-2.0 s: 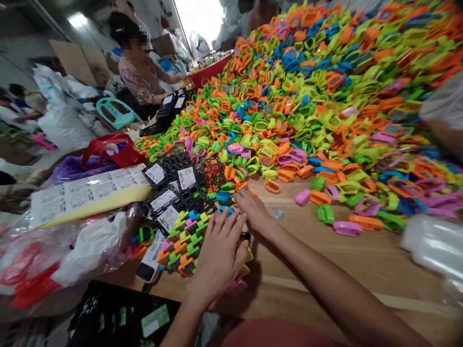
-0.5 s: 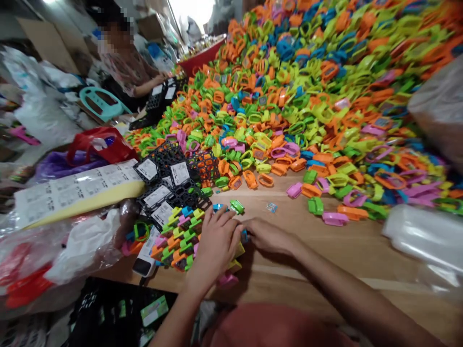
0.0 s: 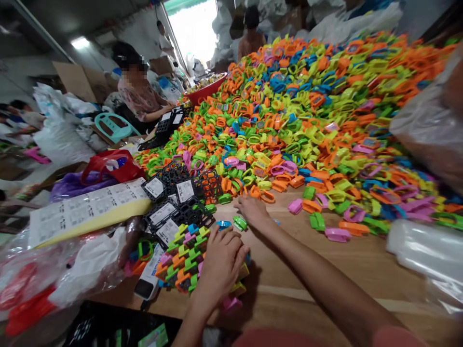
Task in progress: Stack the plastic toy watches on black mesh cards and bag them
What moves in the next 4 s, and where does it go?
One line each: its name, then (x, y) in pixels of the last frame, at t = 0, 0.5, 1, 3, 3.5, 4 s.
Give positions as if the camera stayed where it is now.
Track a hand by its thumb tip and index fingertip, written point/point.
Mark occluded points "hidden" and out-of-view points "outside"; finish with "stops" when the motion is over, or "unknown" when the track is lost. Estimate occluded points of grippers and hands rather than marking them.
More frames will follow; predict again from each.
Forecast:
orange toy watch: (242, 194) (257, 225) (253, 246) (281, 253) stops
clear plastic bag: (428, 255) (428, 255) (428, 255) outside outside (330, 191)
left hand: (245, 245)/(246, 250) (245, 243)/(246, 229) (252, 250)/(255, 233) unknown
right hand: (236, 206)/(238, 206) (248, 243)/(249, 242) (253, 257)/(239, 254) outside outside/(412, 139) (349, 157)/(329, 166)

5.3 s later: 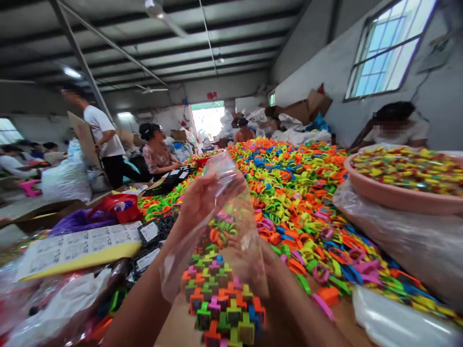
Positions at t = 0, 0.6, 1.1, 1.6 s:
clear plastic bag: (216, 231) (228, 228) (211, 248) (204, 261)
left hand: (216, 176)/(224, 176) (186, 190)/(181, 194) (228, 247)/(223, 251) (197, 235)/(204, 226)

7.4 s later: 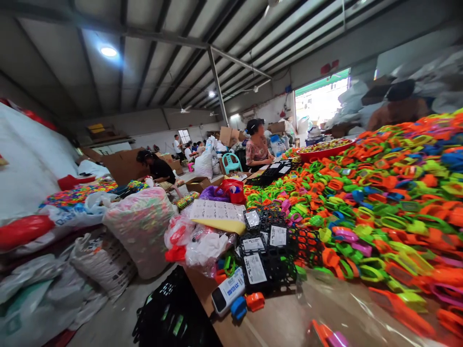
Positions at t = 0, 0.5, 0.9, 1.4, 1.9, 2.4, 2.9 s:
black mesh card stacked with toy watches: hidden hidden outside (357, 293) (357, 294) (364, 291) (355, 293)
clear plastic bag: hidden hidden outside (356, 298) (357, 302) (365, 305) (356, 300)

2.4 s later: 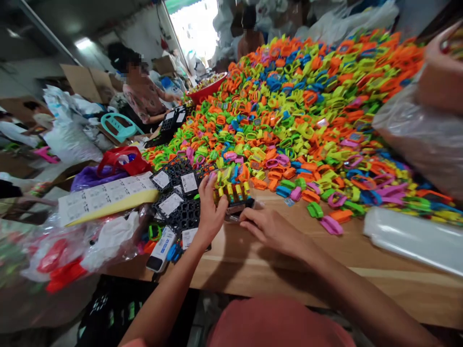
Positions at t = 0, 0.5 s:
left hand: (222, 196)/(218, 175) (210, 186)/(199, 178)
right hand: (244, 223)/(244, 226) (251, 182)/(252, 171)

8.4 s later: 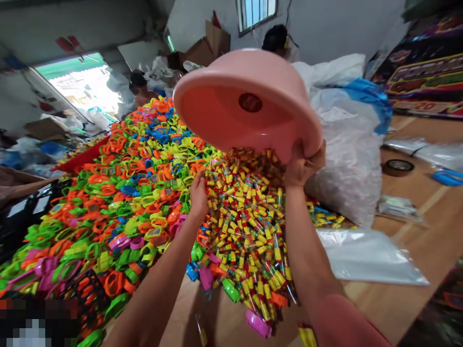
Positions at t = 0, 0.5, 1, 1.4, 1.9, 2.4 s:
pink plastic basin: (250, 104) (339, 73) (328, 94) stops
left hand: (203, 178)/(204, 172) (194, 185)/(199, 183) unknown
right hand: (299, 140)/(301, 130) (317, 132)/(358, 130) (324, 139)/(348, 130) (345, 132)/(355, 122) (361, 193)/(357, 187) (284, 263)/(292, 234)

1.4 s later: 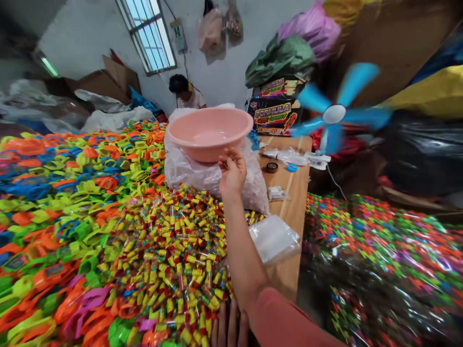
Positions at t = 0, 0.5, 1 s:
right hand: (226, 159)/(230, 151) (244, 198)/(242, 194) (221, 282)/(222, 248)

